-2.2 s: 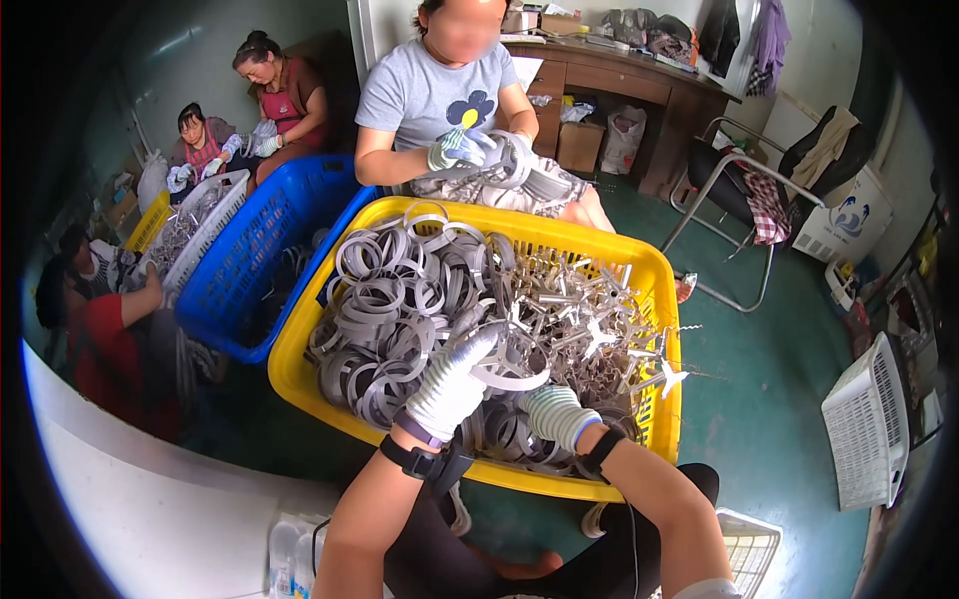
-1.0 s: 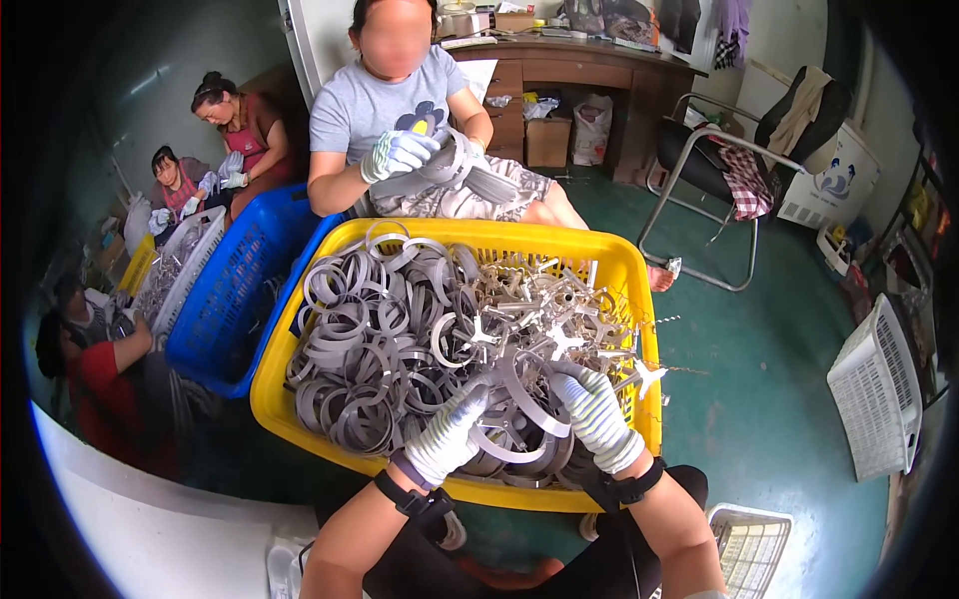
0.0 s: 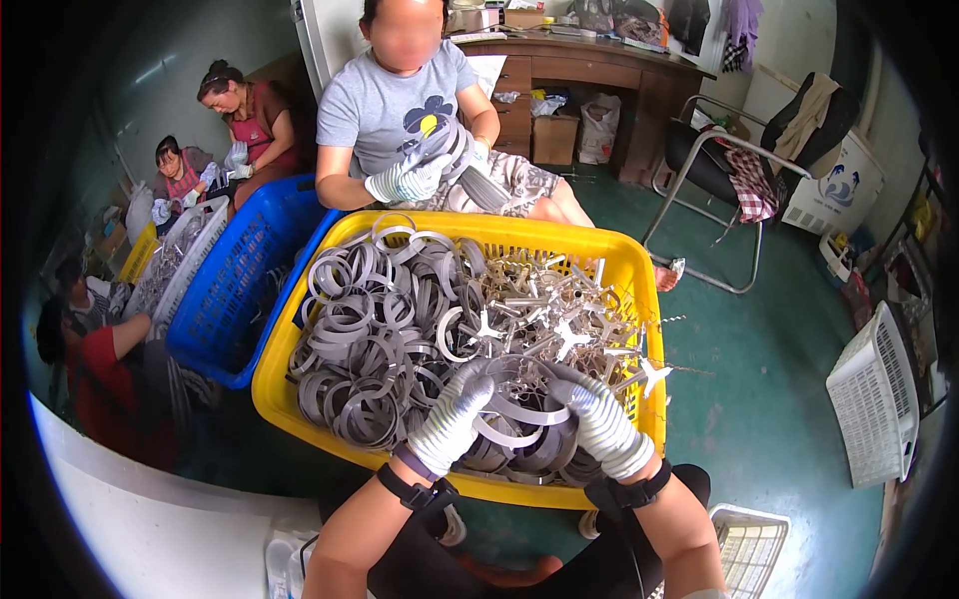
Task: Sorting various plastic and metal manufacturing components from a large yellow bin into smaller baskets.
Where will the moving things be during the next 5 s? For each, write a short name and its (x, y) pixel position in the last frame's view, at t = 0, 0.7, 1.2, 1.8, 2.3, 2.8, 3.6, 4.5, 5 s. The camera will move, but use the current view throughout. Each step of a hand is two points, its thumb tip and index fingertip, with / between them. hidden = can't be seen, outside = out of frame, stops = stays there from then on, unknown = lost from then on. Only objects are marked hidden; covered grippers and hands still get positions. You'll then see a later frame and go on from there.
three-armed metal stem with a ring: (505, 410) (484, 390) (459, 381) (482, 398) (492, 405) (503, 408) (589, 450) outside (668, 550)
grey metal ring: (526, 391) (492, 371) (465, 362) (507, 391) (512, 395) (520, 396) (609, 433) outside (680, 540)
grey metal ring: hidden hidden hidden (544, 376) (535, 384) (535, 382) (634, 417) outside (691, 531)
left hand: (488, 382)/(514, 365) (431, 349)/(468, 341) (394, 338)/(448, 336) (495, 389)/(488, 355) (493, 394)/(489, 357) (487, 387)/(493, 358) (533, 450)/(544, 393) (684, 567)/(702, 534) (578, 506)/(580, 474)
right hand: (554, 384)/(539, 366) (561, 386)/(553, 383) (523, 421)/(521, 416) (574, 362)/(563, 348) (565, 375)/(552, 366) (568, 373)/(553, 366) (576, 468)/(565, 452) outside (644, 553)/(643, 550)

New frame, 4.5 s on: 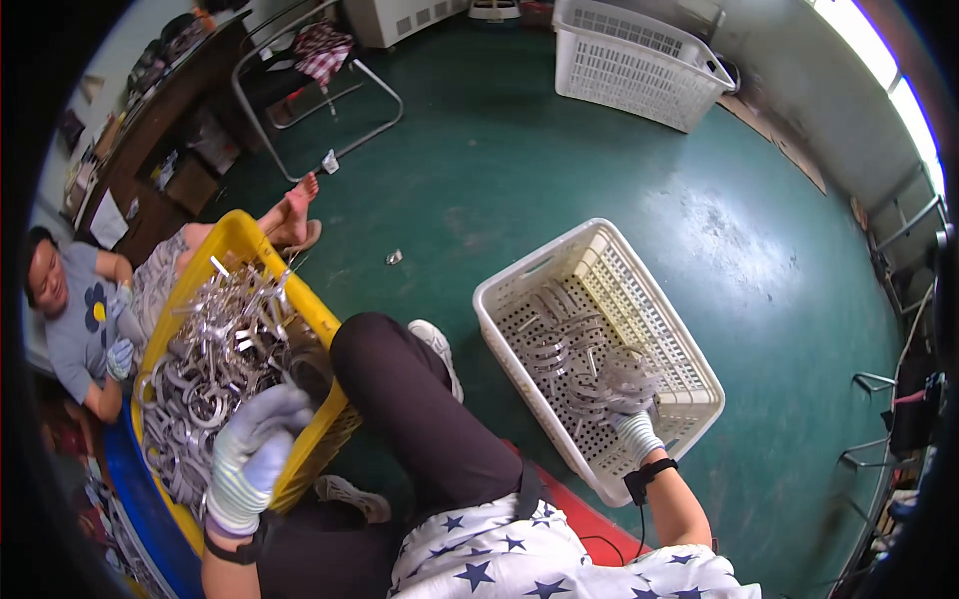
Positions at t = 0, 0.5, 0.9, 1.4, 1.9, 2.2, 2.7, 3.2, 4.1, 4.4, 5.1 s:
three-armed metal stem with a ring: (617, 389) (533, 345) hidden hidden hidden hidden hidden hidden hidden hidden hidden
grey metal ring: (623, 380) (533, 329) hidden hidden hidden hidden hidden hidden hidden hidden hidden
grey metal ring: (629, 371) (533, 313) hidden hidden hidden hidden hidden hidden hidden hidden hidden
three-armed metal stem: hidden hidden hidden hidden (219, 335) (186, 317) (154, 414) (168, 479) (188, 459) (189, 447) (197, 431)
grey metal ring: hidden hidden hidden hidden hidden hidden hidden hidden (276, 412) (242, 369) (201, 393)
left hand: (291, 443)/(291, 398) (257, 450)/(254, 424) (231, 430)/(233, 406) (164, 448)/(161, 434) (165, 447)/(164, 435) (168, 441)/(168, 429) (152, 449)/(171, 421) (140, 485)/(137, 459) (171, 449)/(156, 426) (184, 441)/(158, 416) (196, 432)/(178, 402)
right hand: (608, 406)/(610, 394) (514, 370)/(515, 366) (548, 372)/(544, 372) (245, 364)/(233, 353) (219, 331)/(223, 328) (204, 316)/(205, 321) (167, 406)/(168, 413) (240, 462)/(239, 441) (258, 396)/(260, 387) (224, 374)/(227, 372) (192, 381)/(190, 384)

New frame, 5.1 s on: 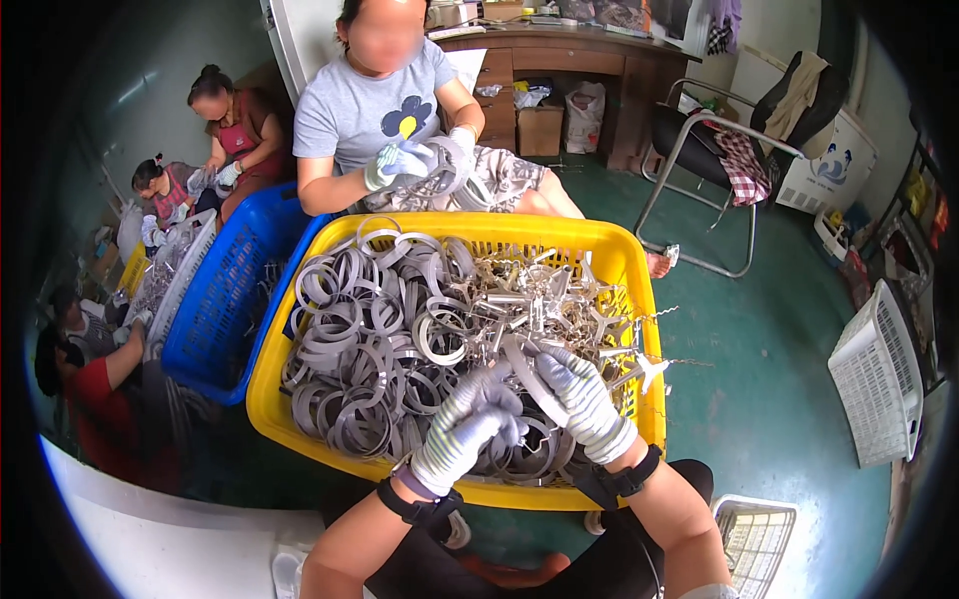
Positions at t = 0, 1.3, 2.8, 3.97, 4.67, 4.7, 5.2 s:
three-armed metal stem: (502, 412) (507, 417) (447, 373) (460, 382) (452, 385) (451, 386) (458, 401)
grey metal ring: (535, 380) (518, 418) (454, 373) (466, 378) (456, 380) (456, 381) (463, 397)
grey metal ring: hidden hidden hidden (530, 442) (537, 444) (536, 446) (556, 425)
left hand: (497, 410)/(508, 363) (492, 404)/(488, 347) (427, 358)/(432, 332) (435, 363)/(444, 339) (426, 369)/(439, 346) (427, 371)/(440, 346) (424, 371)/(457, 351)
right hand: (543, 364)/(524, 354) (545, 386)/(532, 377) (543, 430)/(537, 421) (537, 416)/(544, 405) (531, 413)/(535, 401) (530, 415)/(535, 401) (545, 396)/(544, 381)

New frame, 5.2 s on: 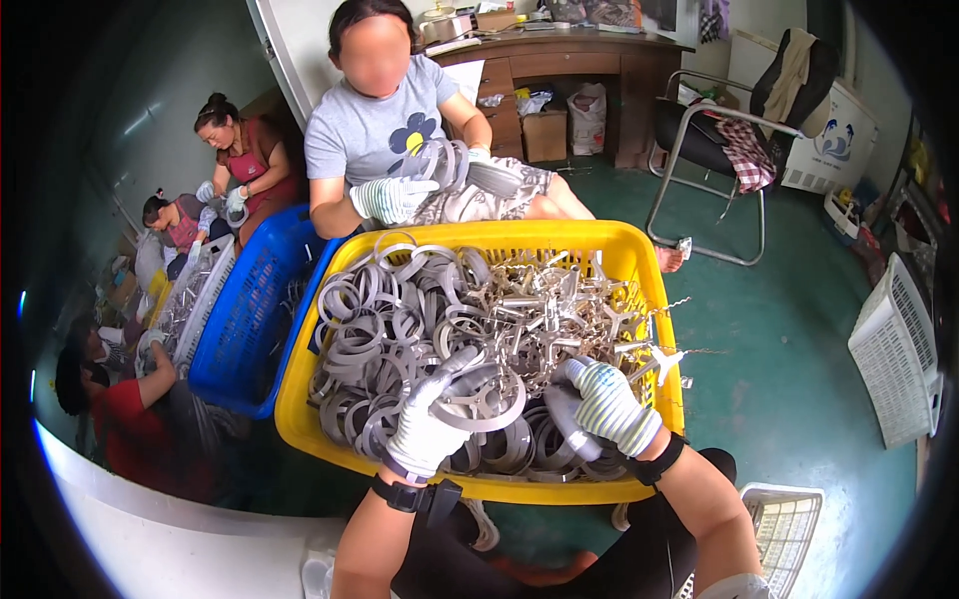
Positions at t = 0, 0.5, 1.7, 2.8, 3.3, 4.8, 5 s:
three-armed metal stem: (475, 401) (478, 404) (522, 425) (498, 412) (481, 397) (509, 423) (511, 424)
grey metal ring: (479, 397) (481, 399) (531, 425) (503, 412) (486, 398) (510, 423) (512, 424)
grey metal ring: (572, 421) (567, 431) (549, 390) (509, 391) (491, 373) (527, 408) (529, 411)
grey metal ring: hidden hidden hidden hidden hidden (571, 370) (555, 384)
left hand: (441, 374)/(472, 354) (437, 375)/(473, 355) (506, 402)/(521, 381) (449, 378)/(484, 360) (424, 365)/(467, 358) (495, 402)/(506, 366) (500, 406)/(509, 370)
right hand: (560, 393)/(558, 379) (561, 404)/(558, 387) (556, 367)/(544, 369) (561, 384)/(551, 373) (577, 429)/(572, 426) (590, 360)/(574, 364) (580, 369)/(565, 370)

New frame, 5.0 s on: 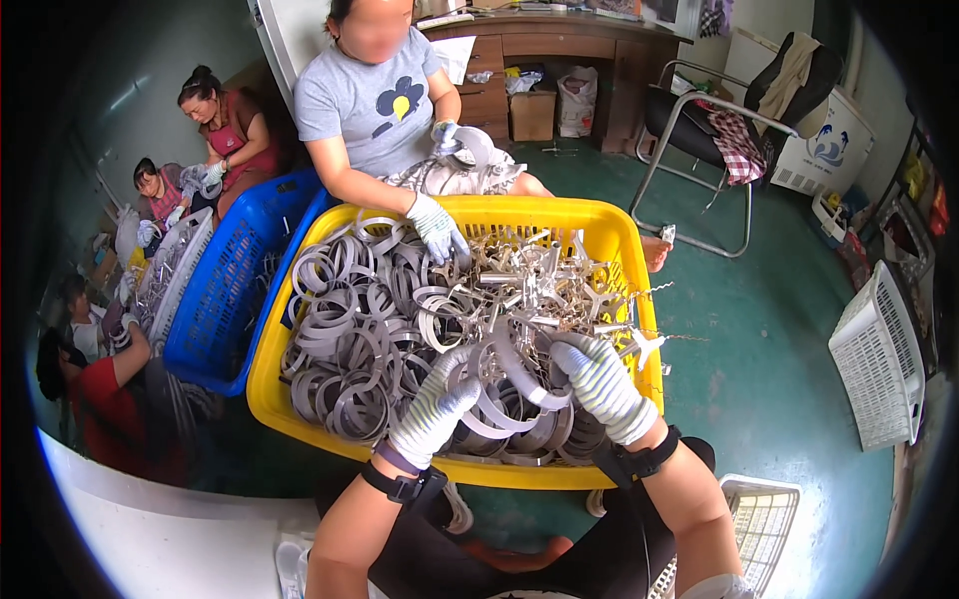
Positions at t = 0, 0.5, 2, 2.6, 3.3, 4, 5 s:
three-armed metal stem: (485, 403) (488, 401) (496, 396) (485, 385) (790, 513) (661, 597) hidden
grey metal ring: (487, 403) (490, 403) (496, 401) (484, 388) (798, 506) (663, 593) hidden
grey metal ring: (505, 389) (507, 390) (512, 388) (495, 369) (815, 499) (671, 585) hidden
grey metal ring: (532, 362) (526, 367) (534, 372) (507, 351) (835, 491) (679, 577) hidden
left hand: (474, 383)/(484, 347) (474, 383)/(486, 348) (476, 387)/(486, 344) (444, 365)/(471, 330) (483, 378)/(507, 349) (477, 379)/(490, 370) (503, 387)/(519, 378)
right hand: (559, 348)/(543, 348) (556, 354)/(544, 351) (567, 350)/(552, 341) (559, 341)/(547, 326) (758, 516)/(761, 503) outside outside

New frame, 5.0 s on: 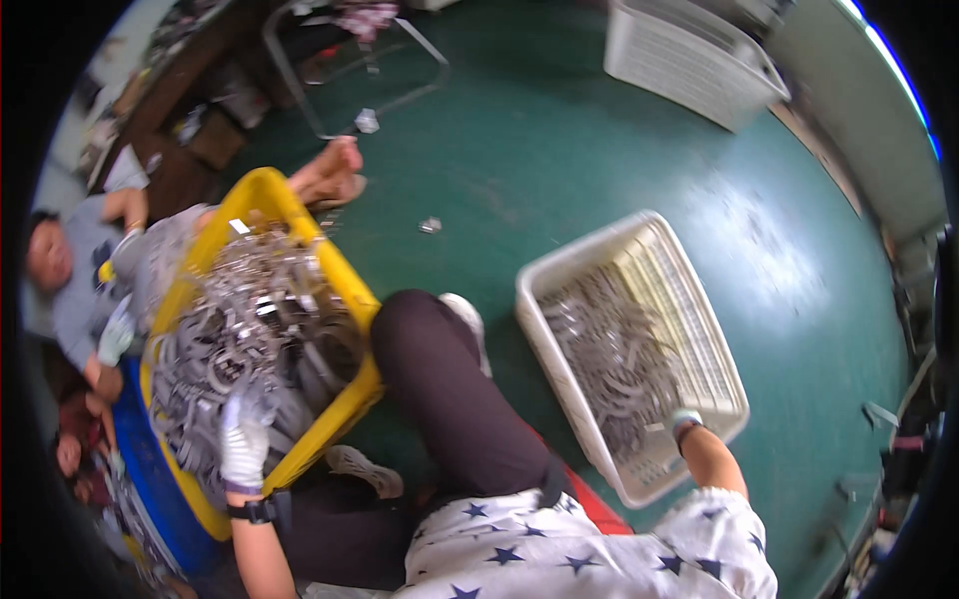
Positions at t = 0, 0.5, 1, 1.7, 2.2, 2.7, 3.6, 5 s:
small grey metal ring: hidden hidden hidden hidden (172, 419) (203, 392) (208, 424) (213, 430)
left hand: (222, 405)/(238, 383) (156, 425)/(154, 402) (155, 477)/(148, 464) (152, 478)/(147, 468) (181, 421)/(160, 415) (219, 393)/(181, 376) (224, 409)/(175, 381) (206, 437)/(206, 415)
right hand: (678, 403)/(679, 398) (388, 361)/(372, 347) (257, 418)/(260, 406) (196, 399)/(194, 398) (164, 400)/(158, 404) (194, 365)/(180, 370) (199, 410)/(190, 416) (202, 365)/(196, 355)

